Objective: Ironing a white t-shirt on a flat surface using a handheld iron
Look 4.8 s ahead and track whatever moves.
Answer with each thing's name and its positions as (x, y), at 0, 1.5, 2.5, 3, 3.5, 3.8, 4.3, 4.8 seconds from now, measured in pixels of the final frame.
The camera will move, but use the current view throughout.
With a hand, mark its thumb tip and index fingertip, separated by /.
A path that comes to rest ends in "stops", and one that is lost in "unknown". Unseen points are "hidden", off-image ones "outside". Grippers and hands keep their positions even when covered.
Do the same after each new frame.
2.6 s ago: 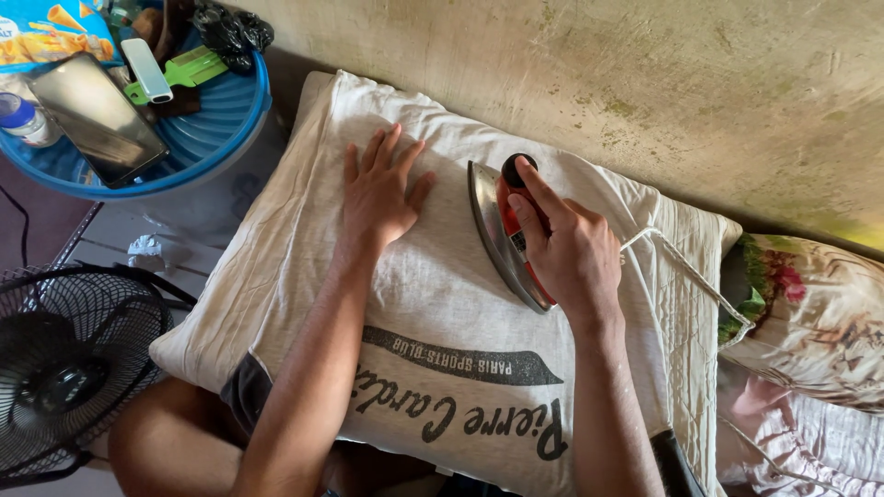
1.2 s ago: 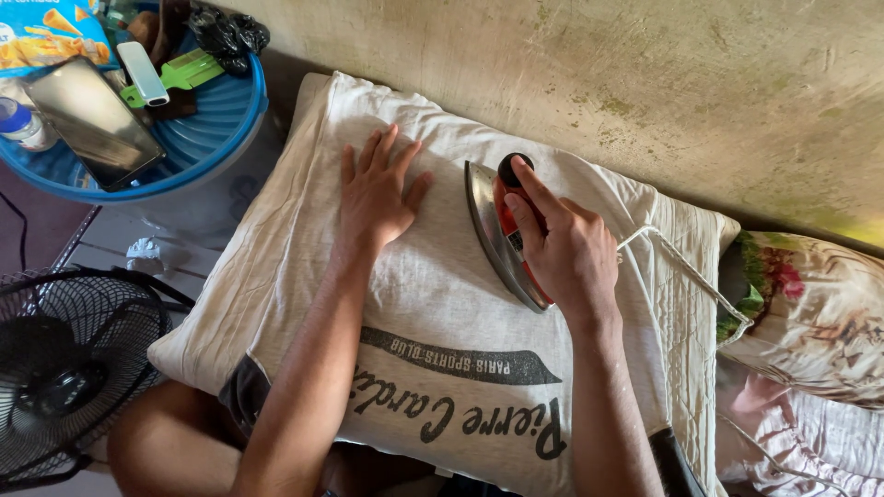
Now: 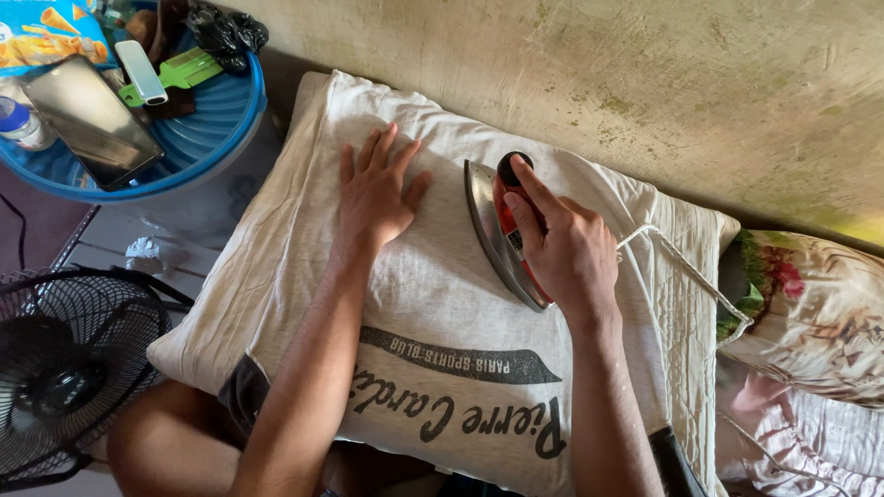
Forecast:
red and black clothes iron: (507, 232) (508, 233) (507, 231) (507, 233) (503, 233) (501, 232) (507, 236) (507, 211)
light blue and white vape: (141, 73) (141, 73) (141, 73) (141, 73) (128, 55) (160, 50) (423, 5) (641, 334)
left hand: (431, 173)/(417, 144) (431, 171)/(417, 143) (431, 173)/(416, 143) (429, 173)/(419, 141) (148, 66)/(117, 52) (170, 79)/(141, 64) (445, 87)/(421, 53) (580, 361)/(564, 339)

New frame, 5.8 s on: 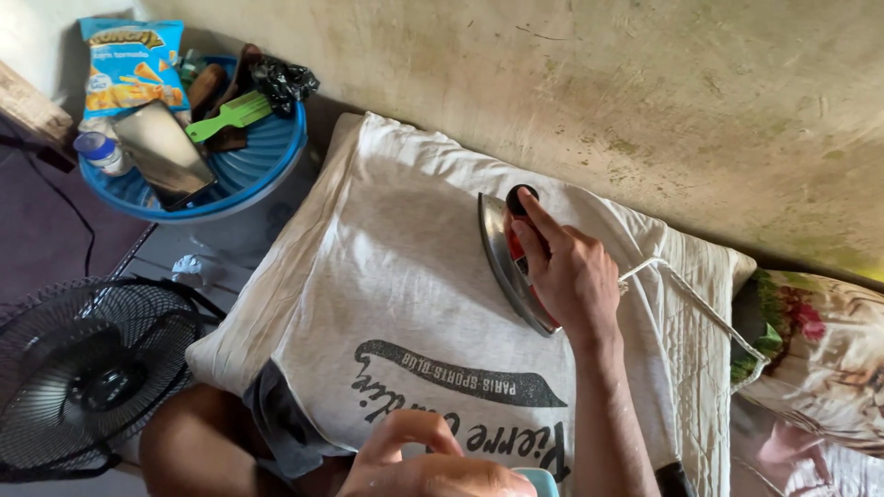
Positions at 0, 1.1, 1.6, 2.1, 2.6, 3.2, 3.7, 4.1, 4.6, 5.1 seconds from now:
light blue and white vape: (536, 483) (313, 150) (252, 85) (252, 80) (258, 78) (258, 77) (269, 71) (285, 74) (288, 75) (215, 71)
left hand: (498, 482)/outside (322, 169)/(318, 161) (269, 102)/(255, 77) (268, 104)/(250, 75) (269, 110)/(251, 79) (268, 112)/(252, 74) (278, 101)/(264, 82) (280, 104)/(268, 86) (286, 107)/(276, 87) (246, 93)/(219, 81)

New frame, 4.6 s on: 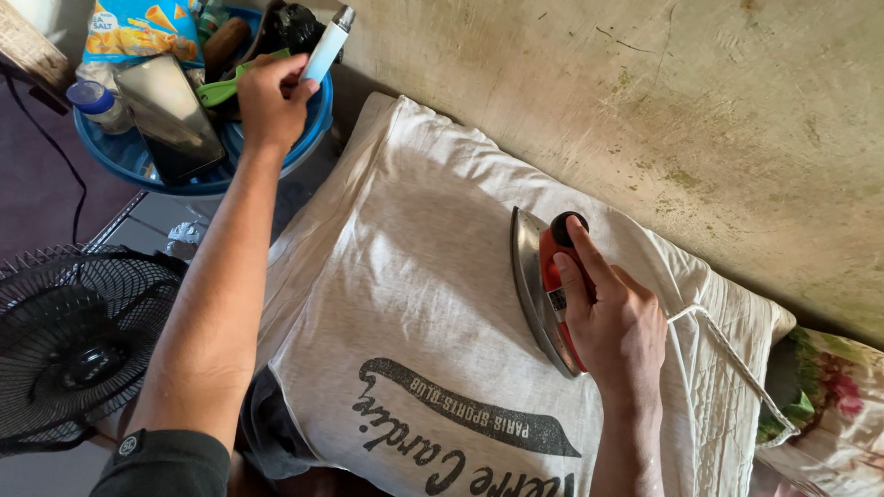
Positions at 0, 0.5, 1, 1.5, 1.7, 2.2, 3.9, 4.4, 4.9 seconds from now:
light blue and white vape: (326, 48) (245, 32) (285, 37) (293, 34) (294, 35) (305, 38) hidden hidden (228, 52)
left hand: (316, 81)/(308, 57) (274, 59)/(246, 42) (300, 62)/(286, 41) (308, 64)/(287, 53) (311, 65)/(283, 47) (319, 71)/(292, 49) unknown

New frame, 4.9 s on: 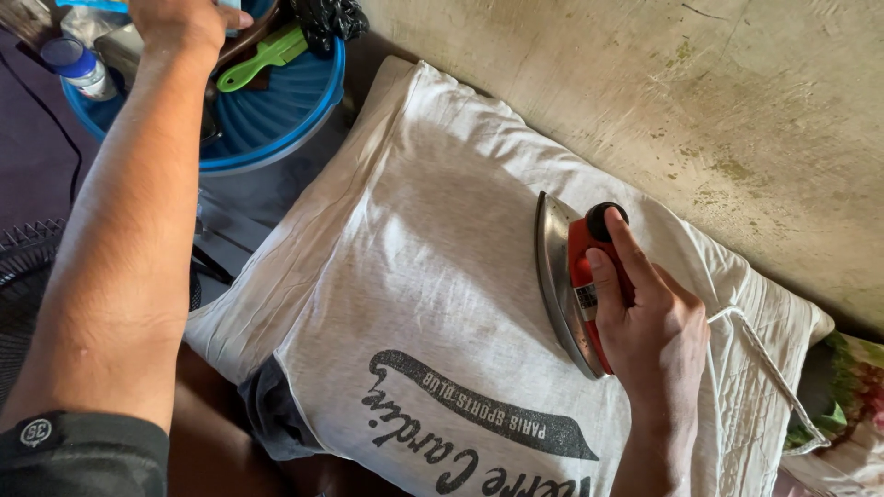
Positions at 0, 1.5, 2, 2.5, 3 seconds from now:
light blue and white vape: (231, 10) hidden hidden hidden (270, 7)
left hand: (249, 20)/(219, 3) (333, 1)/(323, 0) (324, 34)/(314, 34) unknown

